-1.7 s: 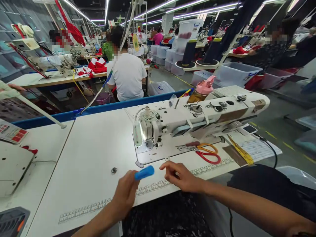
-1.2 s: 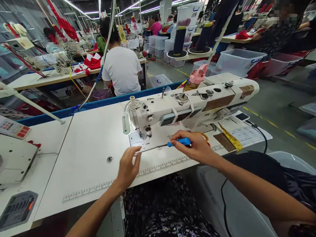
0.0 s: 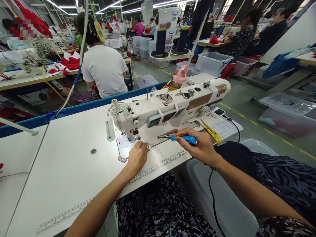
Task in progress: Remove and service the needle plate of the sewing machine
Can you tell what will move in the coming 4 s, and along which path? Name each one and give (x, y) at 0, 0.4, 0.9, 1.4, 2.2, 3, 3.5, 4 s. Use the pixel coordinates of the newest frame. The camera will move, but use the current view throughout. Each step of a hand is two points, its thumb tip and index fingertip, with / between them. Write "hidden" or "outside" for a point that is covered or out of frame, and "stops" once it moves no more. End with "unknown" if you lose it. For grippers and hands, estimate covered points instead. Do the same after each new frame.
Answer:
blue-handled screwdriver: (181, 139) (201, 139) (211, 141) (213, 140) (198, 139) (139, 145) (135, 144) (131, 142)
left hand: (147, 149)/(148, 146) (157, 144)/(157, 141) (173, 107)/(171, 102) (169, 94)/(166, 98) (171, 96)/(167, 96) (124, 148)/(130, 145) (127, 143)/(131, 145) (123, 141)/(129, 141)
right hand: (176, 138)/(176, 138) (198, 135)/(196, 139) (208, 133)/(205, 140) (211, 132)/(207, 139) (193, 133)/(192, 139) (137, 149)/(137, 144) (129, 145)/(132, 148) (138, 142)/(136, 142)

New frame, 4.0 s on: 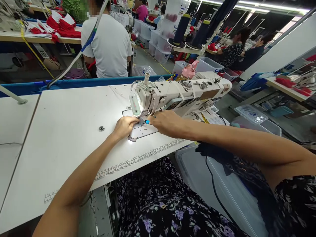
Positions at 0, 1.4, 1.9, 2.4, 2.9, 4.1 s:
left hand: (134, 122)/(140, 122) (120, 139)/(126, 139) (118, 139)/(124, 140) (118, 140)/(124, 140) (120, 140)/(124, 141) (136, 126)/(135, 129)
right hand: (157, 121)/(153, 122) (141, 129)/(142, 133) (130, 125)/(136, 135) (124, 120)/(133, 129) (129, 116)/(140, 129) unknown

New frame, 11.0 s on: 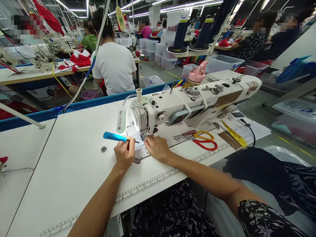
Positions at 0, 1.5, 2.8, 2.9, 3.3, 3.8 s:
blue-handled screwdriver: (119, 138) (117, 138) (118, 139) (118, 139) (118, 139) (60, 148)
left hand: (132, 139)/(134, 143) (132, 139)/(134, 142) (132, 139)/(134, 142) (132, 138)/(134, 142) (132, 139)/(134, 142) (92, 146)/(98, 152)
right hand: (147, 140)/(146, 141) (146, 141)/(145, 142) (147, 141)/(146, 143) (145, 142)/(145, 141) (145, 142)/(146, 142) (130, 160)/(132, 159)

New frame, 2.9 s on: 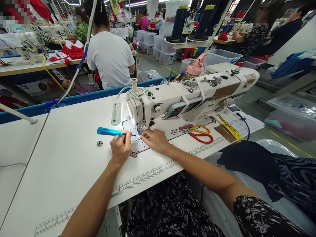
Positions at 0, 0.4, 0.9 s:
blue-handled screwdriver: (114, 132) (115, 132) (50, 141)
left hand: (129, 132)/(131, 136) (129, 132)/(130, 135) (86, 139)/(92, 145)
right hand: (142, 136)/(142, 135) (142, 136)/(144, 136) (126, 154)/(129, 152)

